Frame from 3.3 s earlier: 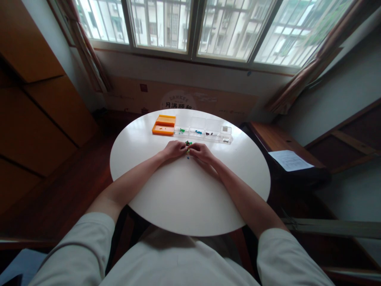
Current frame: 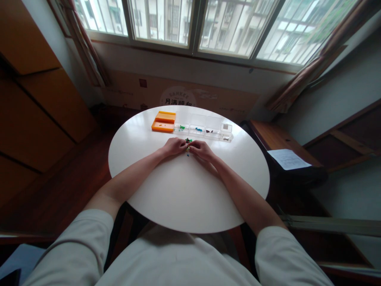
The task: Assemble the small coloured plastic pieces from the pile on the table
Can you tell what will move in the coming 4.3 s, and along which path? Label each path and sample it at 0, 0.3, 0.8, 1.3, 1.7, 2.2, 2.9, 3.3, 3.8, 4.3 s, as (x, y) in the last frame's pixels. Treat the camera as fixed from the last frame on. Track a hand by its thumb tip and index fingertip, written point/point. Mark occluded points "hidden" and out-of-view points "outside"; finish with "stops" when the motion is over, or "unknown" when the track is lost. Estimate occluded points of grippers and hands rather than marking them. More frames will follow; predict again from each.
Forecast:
right hand: (189, 148)/(187, 146) (189, 148)/(187, 147) (189, 148)/(187, 146) (189, 148)/(187, 147) (189, 148)/(187, 147) (190, 148)/(187, 146) (190, 148)/(187, 146) (190, 146)/(188, 146) (192, 143)/(192, 143) (198, 140)/(197, 140)

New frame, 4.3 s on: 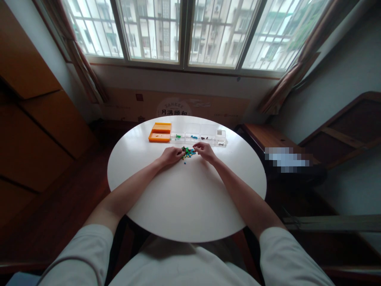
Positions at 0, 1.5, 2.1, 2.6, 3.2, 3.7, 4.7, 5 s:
tiny plastic brick: (195, 153) (196, 151) (199, 148) (198, 143) (187, 151) hidden hidden hidden
right hand: (194, 148)/(193, 148) (197, 152)/(196, 151) (200, 148)/(199, 148) (199, 140)/(200, 141) (189, 152)/(188, 152) stops

